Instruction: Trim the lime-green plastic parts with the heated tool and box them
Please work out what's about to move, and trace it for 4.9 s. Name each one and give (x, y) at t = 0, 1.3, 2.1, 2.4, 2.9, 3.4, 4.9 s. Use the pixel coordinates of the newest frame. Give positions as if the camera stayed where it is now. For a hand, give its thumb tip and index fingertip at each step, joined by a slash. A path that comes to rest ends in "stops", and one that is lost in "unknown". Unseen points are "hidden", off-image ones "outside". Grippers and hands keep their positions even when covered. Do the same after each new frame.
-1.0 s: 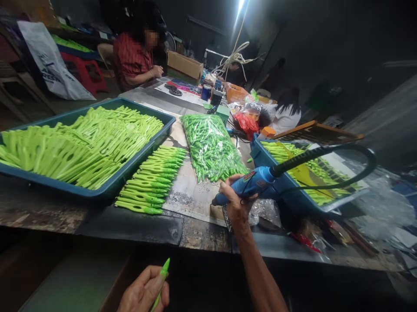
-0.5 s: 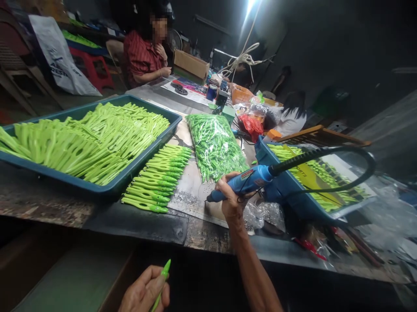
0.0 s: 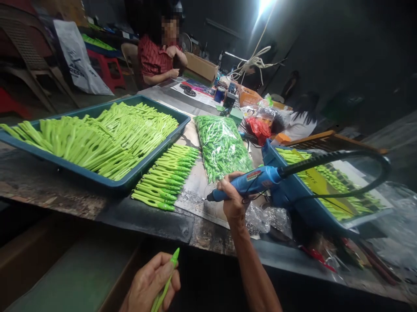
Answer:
blue electric hand tool: (248, 183) (285, 209) (306, 216) (309, 219) (327, 230) (316, 227) (342, 227)
lime-green plastic part: (166, 281) (201, 252) (197, 258) (197, 260) (196, 260) (199, 261) (206, 252)
left hand: (175, 258)/(179, 282) (208, 228)/(211, 240) (204, 232)/(207, 238) (202, 236)/(205, 243) (198, 234)/(206, 240) (204, 236)/(205, 243) (214, 234)/(213, 241)
right hand: (222, 180)/(232, 177) (246, 208)/(255, 200) (261, 212)/(270, 203) (262, 215)/(271, 206) (271, 223)/(282, 211) (264, 223)/(271, 212) (285, 218)/(293, 211)

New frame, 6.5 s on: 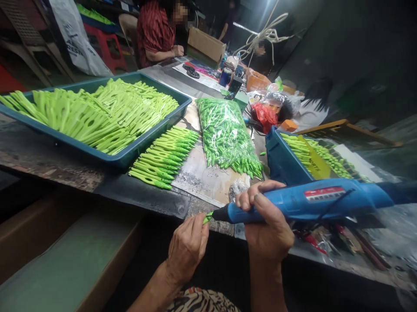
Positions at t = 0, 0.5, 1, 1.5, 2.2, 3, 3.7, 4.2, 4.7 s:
blue electric hand tool: (303, 200) (315, 203) (304, 198) (296, 195) (307, 199) (270, 190) (239, 181) (230, 179) (225, 178)
lime-green plastic part: (205, 221) (201, 224) (200, 225) (200, 226) (193, 223) (164, 241) (168, 238) (170, 235) (169, 234)
left hand: (206, 223)/(209, 216) (207, 223)/(210, 221) (205, 223)/(209, 217) (205, 223)/(209, 219) (199, 221)/(198, 230) (175, 220)/(175, 231) (177, 216)/(176, 229) (180, 215)/(174, 227) (181, 215)/(173, 227)
right hand: (257, 196)/(267, 188) (268, 195)/(277, 188) (259, 194)/(266, 186) (252, 192)/(261, 184) (264, 195)/(271, 187) (229, 191)/(239, 183) (199, 185)/(210, 177) (191, 185)/(199, 178) (189, 185)/(200, 178)

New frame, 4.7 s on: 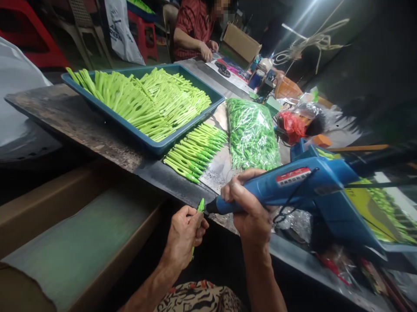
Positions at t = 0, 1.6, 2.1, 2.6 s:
blue electric hand tool: (277, 185) hidden hidden (287, 196)

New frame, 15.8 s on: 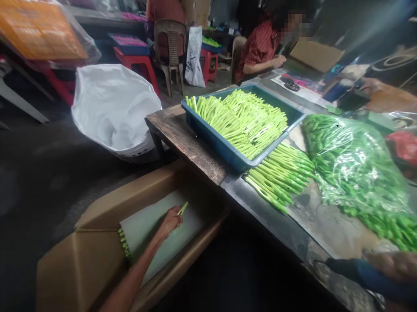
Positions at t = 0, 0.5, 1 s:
lime-green plastic part: (181, 211) (205, 217) (286, 224)
left hand: (185, 212)/(184, 214) (209, 216)/(206, 219) (290, 232)/(285, 222)

